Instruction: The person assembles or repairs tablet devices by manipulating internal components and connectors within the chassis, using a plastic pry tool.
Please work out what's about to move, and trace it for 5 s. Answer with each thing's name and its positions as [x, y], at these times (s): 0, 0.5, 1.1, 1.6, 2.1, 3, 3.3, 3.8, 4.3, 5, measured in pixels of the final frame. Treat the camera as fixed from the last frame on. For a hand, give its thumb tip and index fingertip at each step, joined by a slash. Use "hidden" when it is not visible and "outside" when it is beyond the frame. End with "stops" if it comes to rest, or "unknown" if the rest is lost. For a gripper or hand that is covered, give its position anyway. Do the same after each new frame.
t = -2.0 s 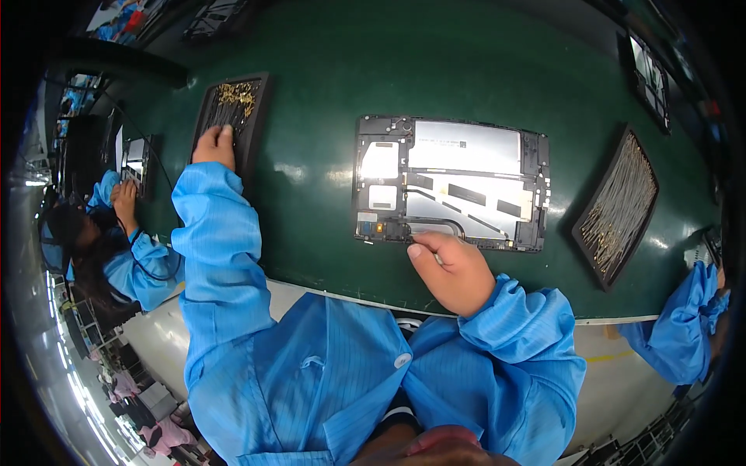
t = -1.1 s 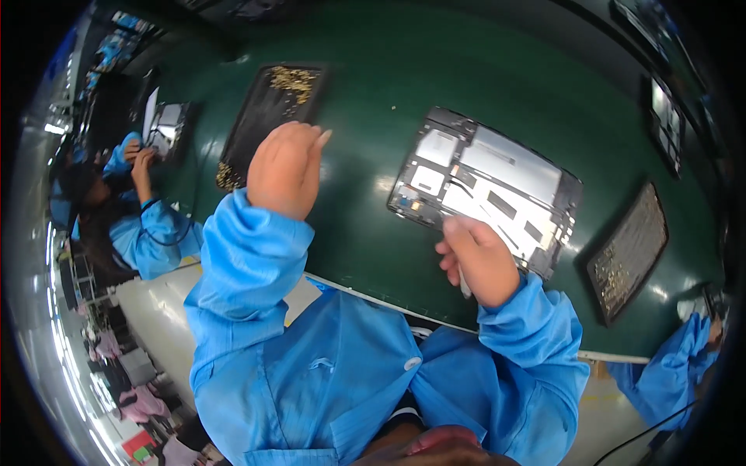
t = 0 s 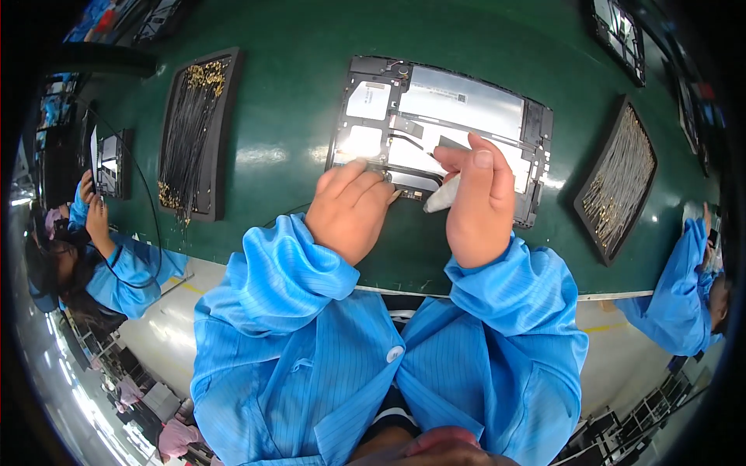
white pry tool: [443, 196] [423, 188] [415, 186] [420, 178] [419, 178] [418, 141] [392, 159] hidden hidden hidden
thin black antenna cable: [291, 211] [290, 214] [328, 199] [340, 191] [362, 202] [360, 191] [361, 193] [362, 192] [351, 186] [359, 187]
left hand: [383, 198]/[388, 186] [382, 200]/[389, 186] [374, 208]/[370, 199] [309, 164]/[314, 163] [364, 220]/[371, 228] [363, 206]/[366, 210] [363, 207]/[363, 206] [360, 206]/[354, 192] [351, 199]/[345, 188] [359, 193]/[354, 189]
right hand: [476, 152]/[461, 136] [447, 172]/[442, 153] [408, 168]/[412, 158] [437, 146]/[425, 150] [437, 139]/[425, 135] [394, 143]/[398, 130] [378, 164]/[389, 147] [376, 169]/[391, 150] [375, 161]/[375, 160] [376, 166]/[382, 154]

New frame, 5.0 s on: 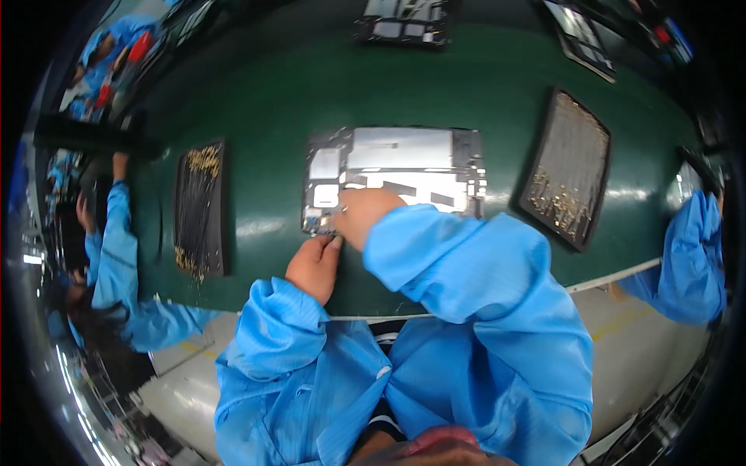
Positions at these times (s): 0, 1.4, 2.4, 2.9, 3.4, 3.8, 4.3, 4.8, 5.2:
open tablet chassis on black foam pad: [404, 19] [404, 19] [404, 19] [404, 19] [339, 13] [492, 35] [592, 147] stops
thin gray antenna cable: hidden hidden hidden hidden hidden hidden hidden [581, 231] [533, 241]
left hand: [336, 241]/[334, 239] [335, 242]/[339, 254] [340, 243]/[343, 253] [288, 103]/[291, 110] [295, 37]/[298, 46] [389, 22]/[406, 24] [502, 81]/[471, 76] [369, 206]/[361, 180] [453, 322]/[467, 281]
right hand: [341, 215]/[349, 206] [357, 215]/[369, 214] [357, 213]/[373, 216] [512, 266]/[516, 256] [527, 290]/[529, 279] [514, 280]/[523, 269] [532, 265]/[543, 258] [569, 241]/[568, 239] [537, 314]/[536, 307]

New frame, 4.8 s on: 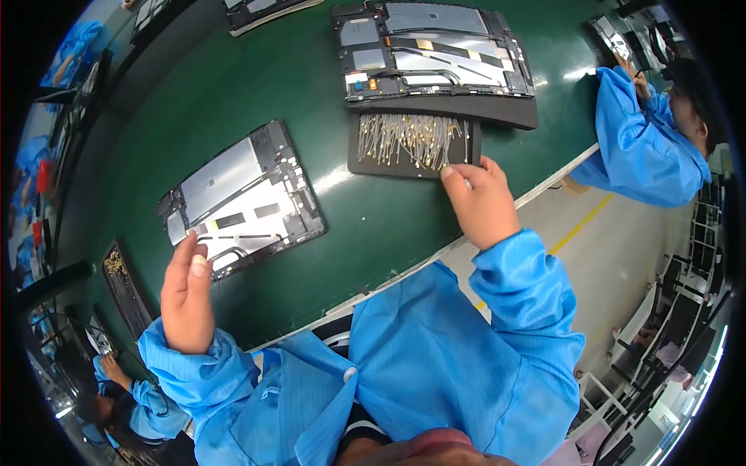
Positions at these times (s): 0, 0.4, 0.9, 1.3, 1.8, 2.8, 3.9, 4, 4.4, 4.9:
open tablet chassis: [241, 204] [241, 204] [241, 204] [241, 204] [241, 204] [233, 213] [221, 210] [218, 213] [213, 225] [109, 237]
white pry tool: hidden hidden [335, 302] [286, 235] [278, 241] [375, 227] [368, 232] [368, 232] [366, 234] [186, 295]
thin black antenna cable: [194, 285] [194, 285] [194, 285] [194, 285] [194, 285] [208, 277] hidden hidden hidden hidden
thin gray antenna cable: [464, 151] [391, 199] [284, 271] [217, 294] [219, 292] hidden hidden hidden hidden hidden
left hand: [199, 262]/[195, 236] [315, 332]/[292, 296] [285, 287]/[277, 279] [273, 257]/[267, 246] [275, 260]/[272, 246] [217, 287]/[215, 277] [208, 262]/[196, 257] [206, 263]/[196, 259] [176, 264]/[195, 259] [133, 275]/[144, 256]
right hand: [449, 172]/[454, 167] [405, 293]/[405, 283] [301, 260]/[302, 259] [293, 207]/[289, 187] [283, 220]/[281, 210] [323, 176]/[339, 170] [255, 157]/[262, 123] [254, 150]/[268, 115] [313, 189]/[332, 192] [143, 255]/[167, 273]

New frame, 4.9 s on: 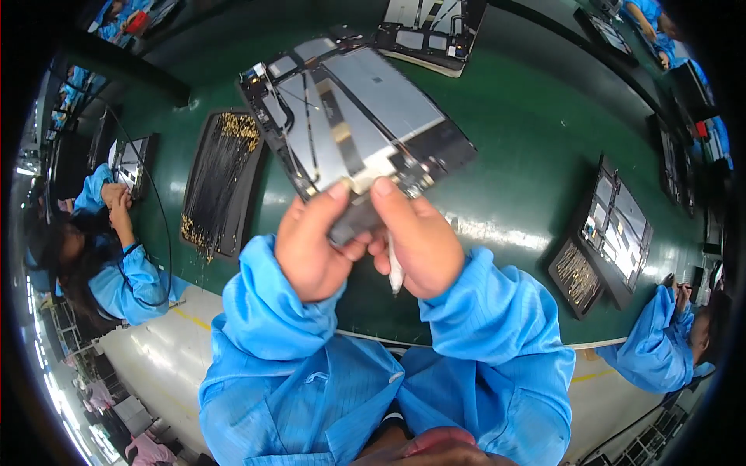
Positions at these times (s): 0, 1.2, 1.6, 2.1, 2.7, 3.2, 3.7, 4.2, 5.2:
open tablet chassis: [350, 126] [273, 14] hidden hidden hidden hidden hidden hidden hidden
open tablet chassis on pale-edged foam pad: [429, 30] [377, 47] [440, 223] stops
white pry tool: [395, 268] [439, 315] [410, 332] [416, 310] [425, 270] [443, 343] [437, 275] [432, 274] [431, 255]
thin black antenna cable: hidden hidden hidden hidden [322, 249] [323, 281] [315, 270] [314, 270] [332, 269]
left hand: [335, 190]/[361, 184] [355, 66]/[350, 67] [307, 196]/[293, 184] [220, 165]/[215, 168] [312, 252]/[310, 245] [394, 305]/[400, 295] [388, 274]/[394, 265] [389, 275]/[395, 265] [337, 265]/[358, 277]
right hand: [385, 192]/[366, 221] [425, 295]/[411, 276] [397, 340]/[386, 319] [395, 316]/[384, 307] [399, 272]/[395, 243] [422, 299]/[409, 300] [457, 261]/[466, 234] [452, 269]/[459, 247] [460, 219]/[454, 202]

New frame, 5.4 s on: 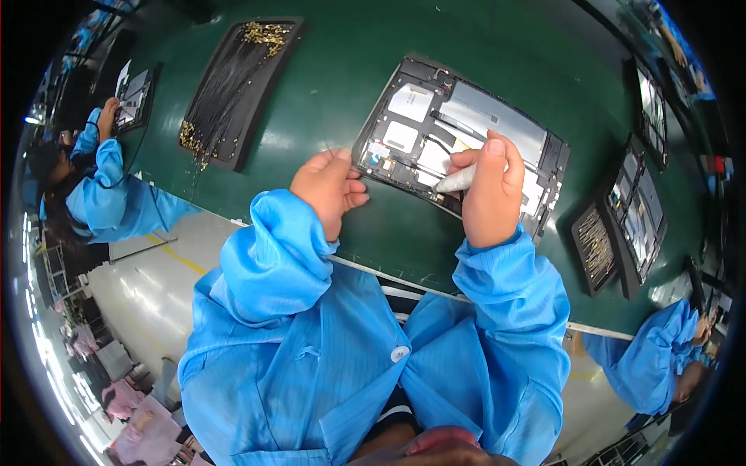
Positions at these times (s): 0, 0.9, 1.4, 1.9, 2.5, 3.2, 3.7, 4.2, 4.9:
white pry tool: [456, 181] hidden hidden hidden hidden [523, 233] [524, 233] [521, 231] [551, 252]
thin gray antenna cable: hidden hidden [589, 261] [609, 278] [463, 274] [375, 201] [374, 201] [373, 201] hidden
left hand: [343, 150]/[355, 160] [369, 188]/[386, 198] [351, 166]/[385, 189] [361, 171]/[388, 192] [449, 269]/[469, 255] [470, 223]/[479, 212] unknown
right hand: [493, 144]/[482, 132] [436, 152]/[432, 146] [592, 266]/[592, 271] [614, 291]/[605, 288] [480, 280]/[470, 274] [555, 230]/[553, 214] [551, 230]/[553, 213] [546, 227]/[546, 211] [583, 217]/[575, 205]

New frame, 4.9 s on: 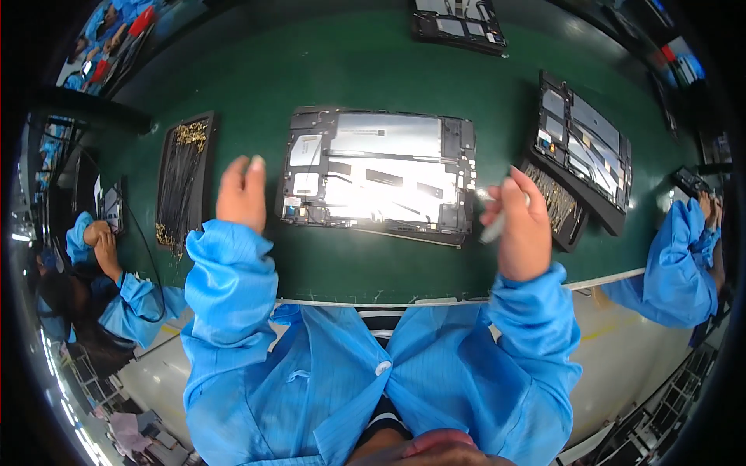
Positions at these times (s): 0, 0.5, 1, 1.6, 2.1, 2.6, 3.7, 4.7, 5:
open tablet chassis on pale-edged foam pad: [379, 172] [390, 183] [231, 66] [219, 66] [194, 54] stops
open tablet chassis on dark foam pad: [457, 22] [457, 22] [457, 22] [457, 22] [457, 22] [393, 26] [375, 172] stops
white pry tool: [494, 227] [494, 269] [486, 263] hidden hidden hidden [378, 262] [391, 256] [388, 277]
thin black antenna cable: hidden hidden hidden hidden hidden hidden hidden [330, 227] [267, 234]
left hand: [255, 162]/[249, 159] [308, 182]/[321, 196] [203, 85]/[216, 83] [224, 83]/[227, 101] [282, 42]/[280, 61] [350, 3]/[354, 8] [195, 155]/[193, 162] [308, 236]/[309, 218] [341, 254]/[346, 238]
right hand: [510, 181]/[505, 172] [488, 218]/[470, 235] [484, 221]/[475, 222] [488, 240]/[488, 229] [484, 252]/[486, 243] [447, 247]/[450, 229] [358, 262]/[359, 255] [363, 214]/[358, 224] [365, 239]/[355, 243]

